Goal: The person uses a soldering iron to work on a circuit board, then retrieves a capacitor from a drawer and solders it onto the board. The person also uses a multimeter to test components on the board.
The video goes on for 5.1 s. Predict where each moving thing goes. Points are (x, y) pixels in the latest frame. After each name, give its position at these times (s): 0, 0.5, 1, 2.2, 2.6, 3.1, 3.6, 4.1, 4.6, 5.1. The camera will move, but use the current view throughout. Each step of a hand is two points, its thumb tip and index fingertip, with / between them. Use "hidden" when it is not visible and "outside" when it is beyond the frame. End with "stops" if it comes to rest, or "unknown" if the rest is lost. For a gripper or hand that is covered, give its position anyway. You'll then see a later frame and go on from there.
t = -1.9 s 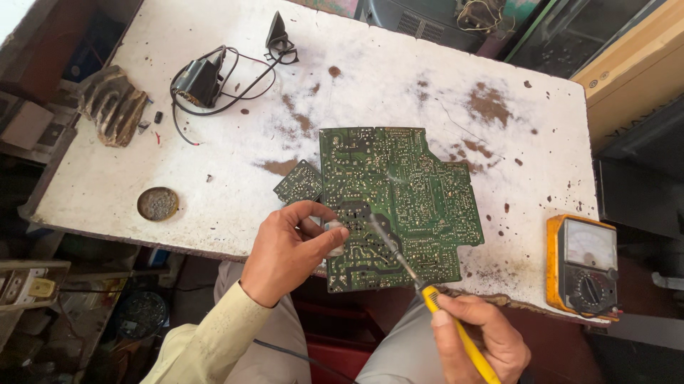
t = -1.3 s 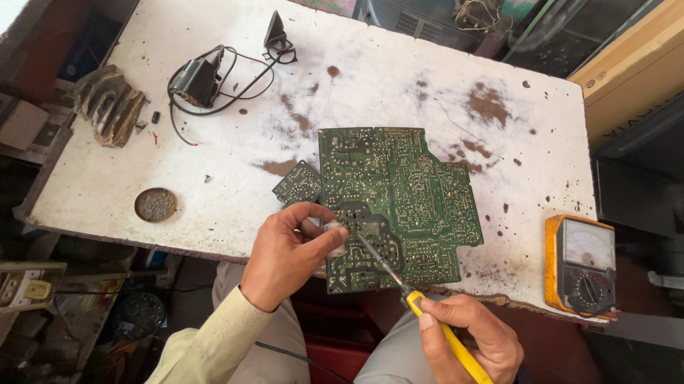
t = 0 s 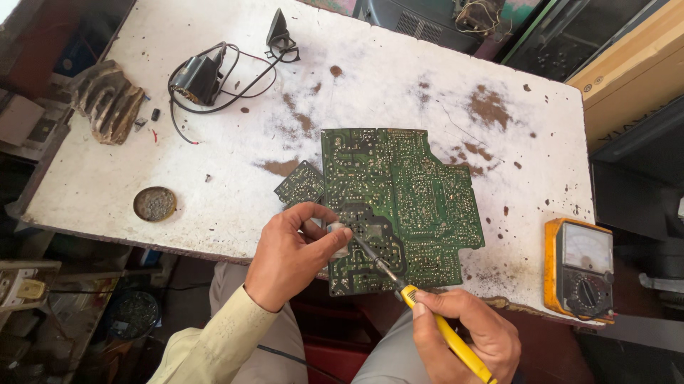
yellow soldering iron: (413, 298) (420, 286) (422, 284) (417, 294) (414, 296) (411, 297) (409, 298) stops
right hand: (422, 304)/(423, 300) (426, 293)/(427, 283) (427, 295)/(427, 281) (429, 304)/(423, 291) (425, 307)/(420, 294) (423, 308)/(417, 295) (422, 310)/(415, 297) (410, 311)/(410, 302) (414, 310)/(413, 301) (409, 307)/(408, 298)

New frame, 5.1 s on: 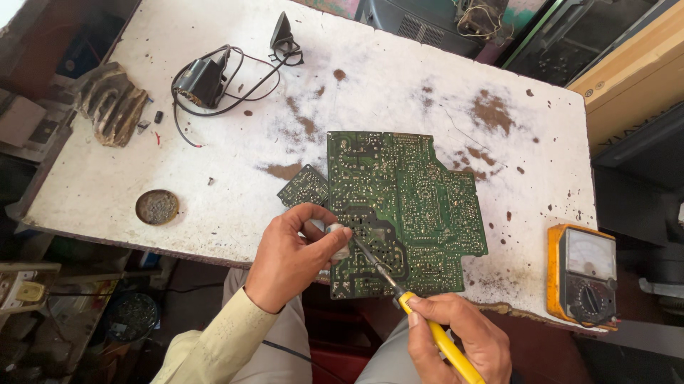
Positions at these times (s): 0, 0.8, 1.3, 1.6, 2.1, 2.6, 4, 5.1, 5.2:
yellow soldering iron: (410, 304) (411, 299) (412, 299) (413, 298) (416, 296) (517, 304) (418, 303) (420, 294) (419, 294)
left hand: (346, 231)/(339, 230) (347, 231)/(339, 230) (347, 231)/(339, 229) (344, 232)/(335, 230) (344, 229)/(340, 225) (121, 361)/(116, 352) (347, 229)/(340, 225) stops
right hand: (415, 314)/(415, 306) (416, 310)/(418, 301) (416, 310)/(416, 300) (418, 308)/(419, 301) (425, 312)/(422, 301) (542, 325)/(533, 321) (428, 314)/(424, 301) (425, 302)/(423, 293) (425, 302)/(423, 292)

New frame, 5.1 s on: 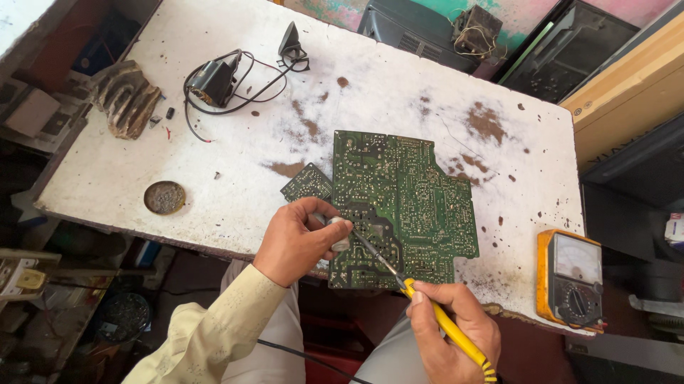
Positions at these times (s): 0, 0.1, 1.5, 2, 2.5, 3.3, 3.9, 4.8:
yellow soldering iron: (415, 290) (415, 290) hidden (427, 289) (502, 303) (459, 296) (428, 296) (415, 288)
small solder wire spool: (339, 234) (339, 234) (347, 224) (340, 230) (111, 369) (341, 234) stops
left hand: (347, 223)/(341, 224) (348, 224)/(342, 224) (353, 216)/(341, 216) (343, 224)/(335, 220) (123, 357)/(117, 355) (347, 225)/(341, 223) stops

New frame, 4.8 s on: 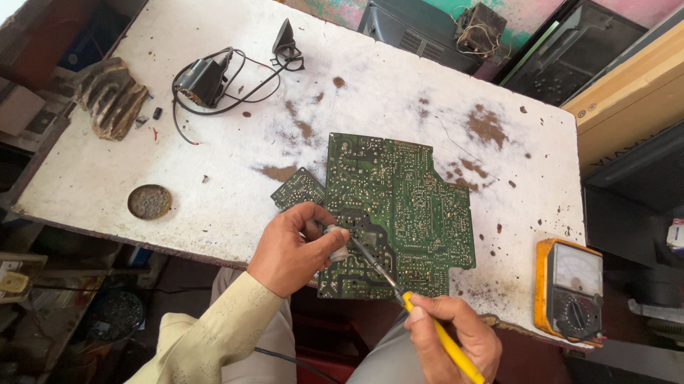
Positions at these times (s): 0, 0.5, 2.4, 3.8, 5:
yellow soldering iron: (411, 303) (397, 315) (498, 338) (422, 321) (390, 320)
right hand: (419, 310)/(416, 301) (412, 321)/(407, 318) (522, 342)/(488, 343) (439, 333)/(435, 321) (405, 328)/(399, 325)

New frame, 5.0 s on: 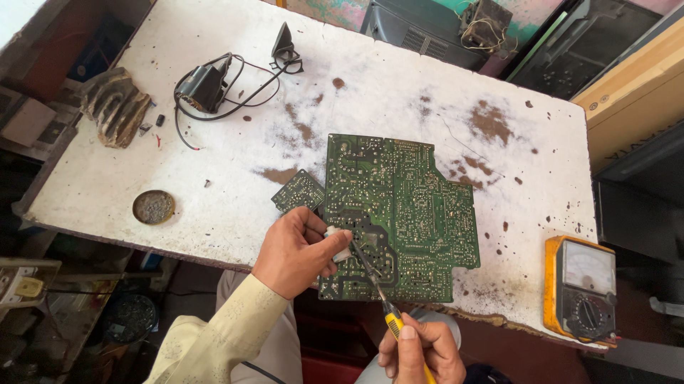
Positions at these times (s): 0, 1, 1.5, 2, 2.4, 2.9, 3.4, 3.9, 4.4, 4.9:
yellow soldering iron: (394, 322) (392, 321) (397, 321) (478, 324) (465, 321) (452, 318) (463, 320) (468, 335) (464, 331) (408, 343)
small solder wire spool: (339, 244) (340, 244) (340, 245) (320, 247) (303, 250) (330, 242) (262, 228) (223, 180) stops
right hand: (410, 330)/(404, 327) (405, 332)/(401, 325) (418, 336)/(414, 328) (505, 343)/(494, 331) (487, 342)/(482, 329) (472, 334)/(466, 321) (480, 338)/(477, 324) (484, 360)/(485, 345) (473, 361)/(477, 341) outside/(388, 335)

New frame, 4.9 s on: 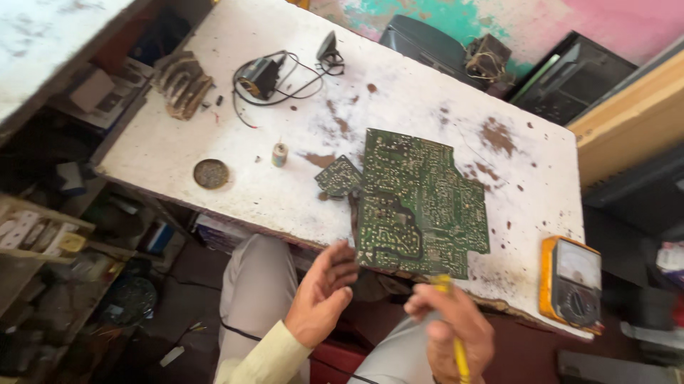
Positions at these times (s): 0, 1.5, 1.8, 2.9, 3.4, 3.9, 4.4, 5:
yellow soldering iron: (444, 290) (532, 180) (511, 191) (576, 205) (551, 299) (506, 317) (283, 218) (143, 120)
large green circuit board: (419, 205) (462, 155) (446, 161) (512, 168) (481, 225) (443, 222) stops
left hand: (347, 290)/(345, 243) (463, 193)/(442, 135) (440, 195)/(435, 141) (505, 160)/(515, 116) (515, 216)/(537, 213) (475, 248)/(487, 244) (266, 273)/(266, 249) (135, 156)/(126, 143)
right hand: (431, 326)/(424, 287) (488, 183)/(505, 182) (467, 196)/(488, 187) (557, 193)/(553, 193) (503, 272)/(535, 283) (475, 314)/(492, 306) (326, 297)/(332, 266) (334, 251)/(340, 244)

